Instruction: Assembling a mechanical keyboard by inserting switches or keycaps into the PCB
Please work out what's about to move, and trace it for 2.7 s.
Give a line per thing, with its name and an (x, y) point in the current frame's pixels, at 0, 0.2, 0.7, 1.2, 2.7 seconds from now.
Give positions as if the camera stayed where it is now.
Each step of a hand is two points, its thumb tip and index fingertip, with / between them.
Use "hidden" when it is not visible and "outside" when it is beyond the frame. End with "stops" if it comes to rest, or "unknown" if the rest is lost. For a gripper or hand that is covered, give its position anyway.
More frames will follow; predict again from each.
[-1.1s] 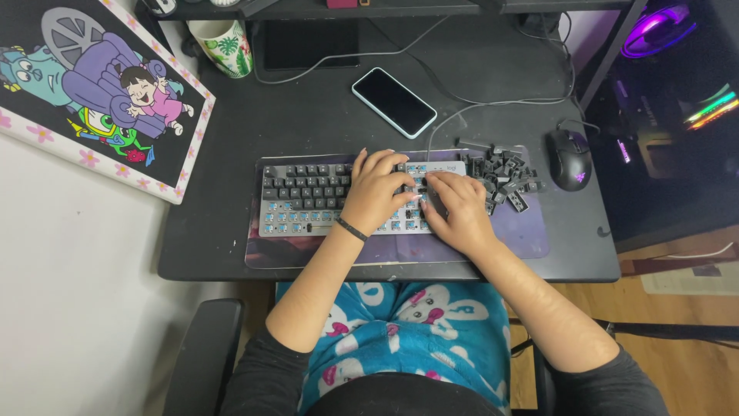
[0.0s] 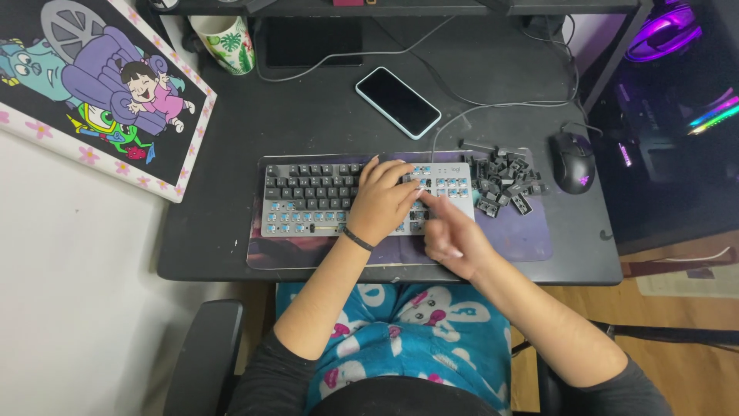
left hand: (421, 189)/(418, 183) (421, 190)/(419, 183) (423, 188)/(418, 182) (418, 186)/(416, 180) (391, 174)/(396, 173)
right hand: (444, 197)/(415, 189) (456, 192)/(419, 189) (462, 187)/(423, 182) (458, 198)/(452, 179) (485, 180)/(492, 167)

